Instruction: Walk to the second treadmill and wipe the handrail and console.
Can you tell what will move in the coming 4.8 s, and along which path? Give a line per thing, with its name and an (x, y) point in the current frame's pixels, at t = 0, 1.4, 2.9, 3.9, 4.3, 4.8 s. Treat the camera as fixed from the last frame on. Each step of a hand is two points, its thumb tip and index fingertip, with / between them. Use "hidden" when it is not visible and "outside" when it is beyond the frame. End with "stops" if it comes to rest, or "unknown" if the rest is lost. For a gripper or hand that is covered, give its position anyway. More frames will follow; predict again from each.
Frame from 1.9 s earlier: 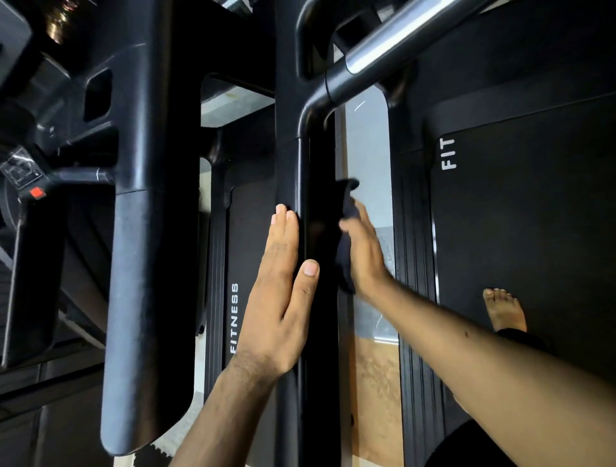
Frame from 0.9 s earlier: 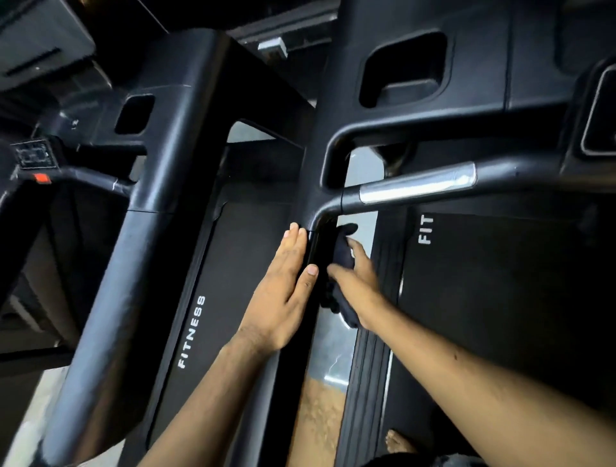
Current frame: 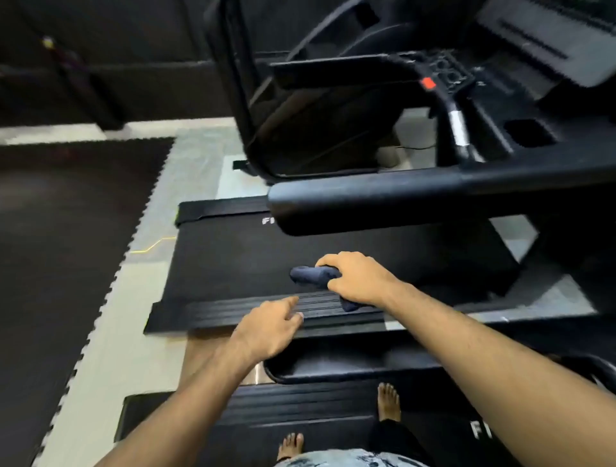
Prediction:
dark blue cleaning cloth: (322, 278) (307, 345) (378, 333) (420, 321) (416, 321) (467, 319)
left hand: (302, 310)/(299, 294) (302, 344)/(283, 336) (356, 332)/(342, 321) (402, 327)/(387, 318) (424, 325)/(406, 313) (453, 323)/(432, 311)
right hand: (338, 284)/(317, 274) (297, 341)/(287, 341) (363, 323)/(365, 332) (409, 319)/(406, 324) (428, 321)/(416, 323) (464, 308)/(456, 317)

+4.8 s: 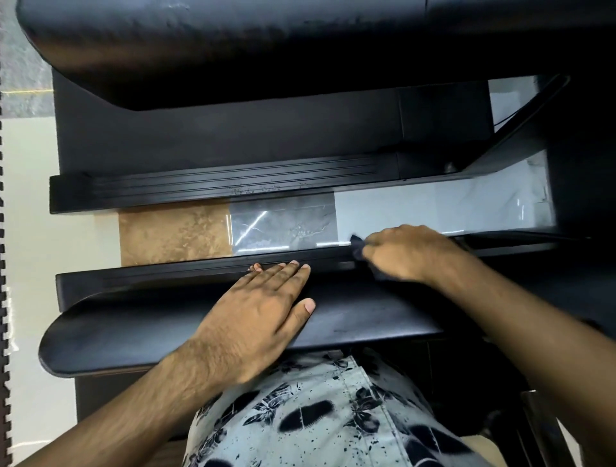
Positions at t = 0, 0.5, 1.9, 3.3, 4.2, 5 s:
dark blue cleaning cloth: (366, 257) (367, 264) (515, 242) (536, 246) (596, 231) outside
left hand: (310, 303)/(311, 255) (360, 292)/(351, 250) (474, 281)/(459, 239) (564, 276)/(543, 236) outside/(581, 238) outside
right hand: (360, 249)/(359, 246) (385, 262)/(376, 252) (497, 235)/(486, 233) (554, 241)/(532, 233) (609, 226)/(581, 223) outside

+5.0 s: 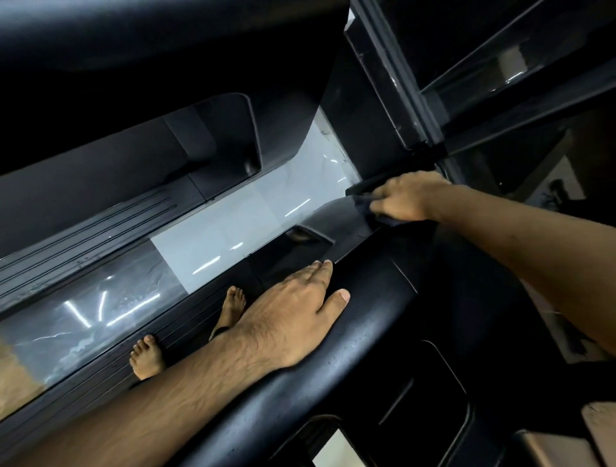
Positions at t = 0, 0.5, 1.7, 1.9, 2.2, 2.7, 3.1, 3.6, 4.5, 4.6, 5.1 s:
dark blue cleaning cloth: (373, 206) (359, 227) (423, 244) (451, 341) outside outside outside outside outside outside outside
left hand: (347, 287)/(332, 248) (376, 255)/(364, 223) (403, 314)/(404, 267) (439, 416)/(441, 350) outside outside outside outside outside outside outside
right hand: (368, 214)/(363, 204) (369, 220)/(361, 213) (444, 279)/(437, 241) (477, 388)/(468, 333) outside outside outside outside outside outside outside

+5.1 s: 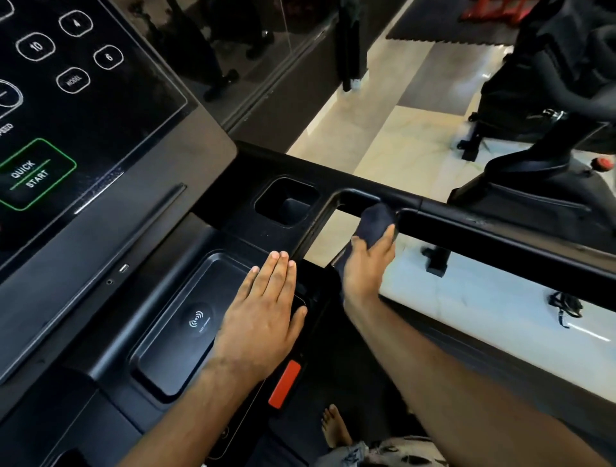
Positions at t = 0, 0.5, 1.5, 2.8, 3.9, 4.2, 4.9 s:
dark blue cleaning cloth: (371, 231) (335, 268) (370, 241) (362, 262) (274, 209) (250, 239) (233, 224)
left hand: (300, 306)/(285, 265) (290, 309)/(281, 266) (296, 302)/(280, 259) (291, 319)/(287, 278) (267, 267)/(244, 234) (251, 269)/(232, 245) (224, 264)/(204, 239)
right hand: (347, 247)/(382, 233) (307, 292)/(341, 259) (339, 254)/(338, 255) (352, 255)/(361, 250) (285, 219)/(265, 184) (252, 261)/(240, 232) (226, 238)/(213, 215)

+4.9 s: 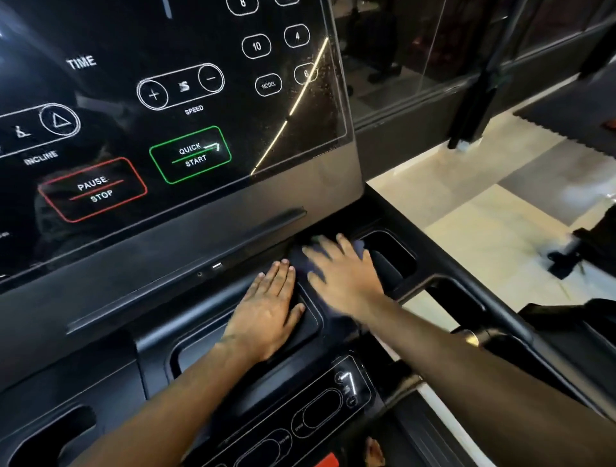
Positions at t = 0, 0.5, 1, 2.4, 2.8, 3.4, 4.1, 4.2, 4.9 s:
dark blue cleaning cloth: (322, 260) (333, 266) (360, 270) (425, 222) (402, 217) (371, 199) (358, 177) (340, 219) (351, 176)
left hand: (302, 300)/(291, 262) (306, 304)/(293, 267) (308, 299)/(302, 262) (358, 281)/(342, 250) (358, 277)/(344, 246) (355, 276)/(338, 247) (357, 266)/(341, 241) (356, 264)/(339, 238) (359, 257)/(343, 234)
right hand: (311, 271)/(307, 241) (321, 287)/(315, 257) (338, 281)/(356, 252) (422, 219)/(433, 219) (389, 224)/(397, 206) (358, 213)/(351, 194) (338, 206)/(326, 192) (339, 218)/(322, 207) (348, 180)/(345, 167)

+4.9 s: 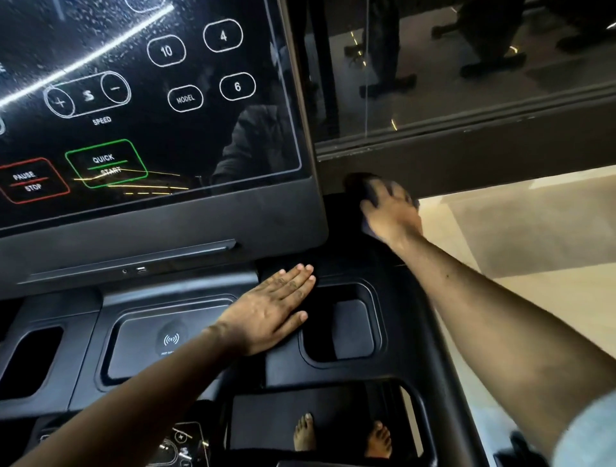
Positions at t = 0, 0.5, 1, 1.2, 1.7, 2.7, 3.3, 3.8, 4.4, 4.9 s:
dark blue cleaning cloth: (375, 200) (386, 217) (406, 243) (392, 248) (366, 262) (318, 299) (330, 351) (356, 324) (384, 296) (344, 347)
left hand: (306, 310)/(312, 273) (314, 306)/(319, 269) (320, 309)/(326, 271) (319, 311)/(324, 274) (302, 326)/(306, 284) (270, 318)/(287, 279) (275, 316)/(297, 280) stops
right hand: (366, 206)/(374, 187) (374, 222)/(383, 199) (386, 259)/(403, 235) (393, 264)/(406, 239) (341, 291)/(341, 253) (295, 303)/(340, 285) (330, 356)/(328, 353) unknown

